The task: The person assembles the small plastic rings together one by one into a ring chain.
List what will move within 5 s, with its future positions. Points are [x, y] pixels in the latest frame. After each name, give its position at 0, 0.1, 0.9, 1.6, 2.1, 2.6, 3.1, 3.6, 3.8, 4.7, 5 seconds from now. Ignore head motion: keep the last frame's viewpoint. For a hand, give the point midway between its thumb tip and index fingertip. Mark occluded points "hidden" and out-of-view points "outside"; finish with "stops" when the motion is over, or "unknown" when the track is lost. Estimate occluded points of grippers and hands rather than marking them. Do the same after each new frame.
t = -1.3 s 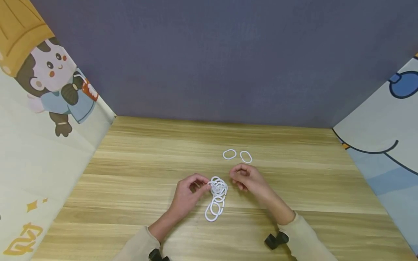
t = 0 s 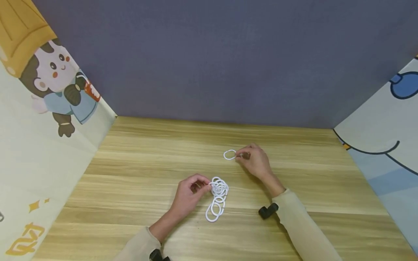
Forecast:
white plastic ring: [230, 154] [230, 154] [233, 157] [234, 155] [232, 159] [234, 165] [232, 167] [227, 172] [225, 173] [228, 177] [230, 178]
right hand: [238, 158] [238, 158] [238, 161] [242, 155] [240, 160] [243, 166] [241, 169] [235, 174] stops

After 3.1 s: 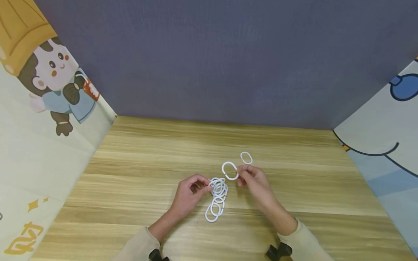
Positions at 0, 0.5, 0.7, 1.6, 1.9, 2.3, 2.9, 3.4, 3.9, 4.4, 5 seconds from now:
white plastic ring: [230, 171] [225, 176] [223, 177] [226, 180] [227, 182] [227, 183] [223, 187] [217, 193] [216, 192] [217, 185] hidden
right hand: [239, 173] [234, 178] [233, 179] [235, 179] [235, 178] [233, 180] [229, 184] [224, 191] [227, 187] [232, 175] [245, 157]

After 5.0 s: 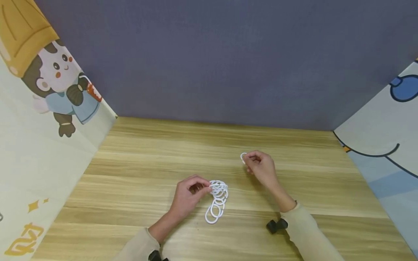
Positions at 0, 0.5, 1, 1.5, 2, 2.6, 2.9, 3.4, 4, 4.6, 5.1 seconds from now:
white plastic ring: [246, 159] [246, 159] [246, 160] [248, 162] [247, 163] [240, 168] [236, 173] [230, 180] [225, 185] [226, 181] [226, 173]
right hand: [247, 159] [250, 154] [249, 156] [251, 157] [252, 158] [245, 163] [241, 167] [235, 174] [229, 180] [231, 174] [233, 174]

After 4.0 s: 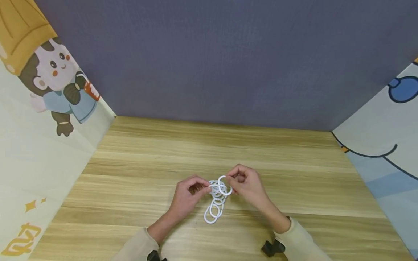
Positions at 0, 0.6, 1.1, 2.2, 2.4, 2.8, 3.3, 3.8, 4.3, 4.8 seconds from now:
white plastic ring chain: [216, 199] [217, 199] [218, 195] [218, 195] [218, 196] [216, 195] [216, 194] [215, 192] stops
white plastic ring: [225, 186] [227, 181] [225, 173] [216, 178] [216, 179] [212, 178] [211, 176] [207, 173] stops
left hand: [212, 189] [211, 190] [212, 189] [209, 182] [209, 183] [206, 181] [204, 180] [202, 179] stops
right hand: [229, 180] [231, 174] [233, 174] [226, 182] [225, 184] [224, 183] [226, 192] [218, 208] [212, 222] [212, 226]

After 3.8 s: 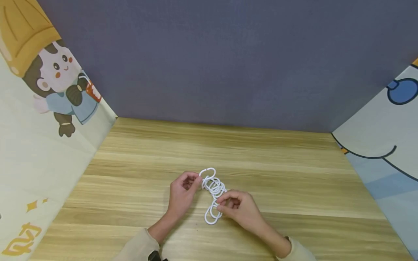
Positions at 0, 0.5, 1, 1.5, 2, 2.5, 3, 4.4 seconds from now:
white plastic ring chain: [216, 193] [215, 192] [215, 191] [216, 188] [219, 186] [220, 185] [225, 178] [222, 167]
white plastic ring: [207, 174] [207, 173] [207, 173] [206, 173] [202, 171] [189, 167] [174, 160] [165, 160]
left hand: [202, 179] [202, 179] [201, 179] [200, 178] [196, 177] [183, 172] [169, 165] [157, 160]
right hand: [218, 208] [212, 223] [212, 226] [223, 210] [244, 196] [266, 184] [288, 171] [287, 170]

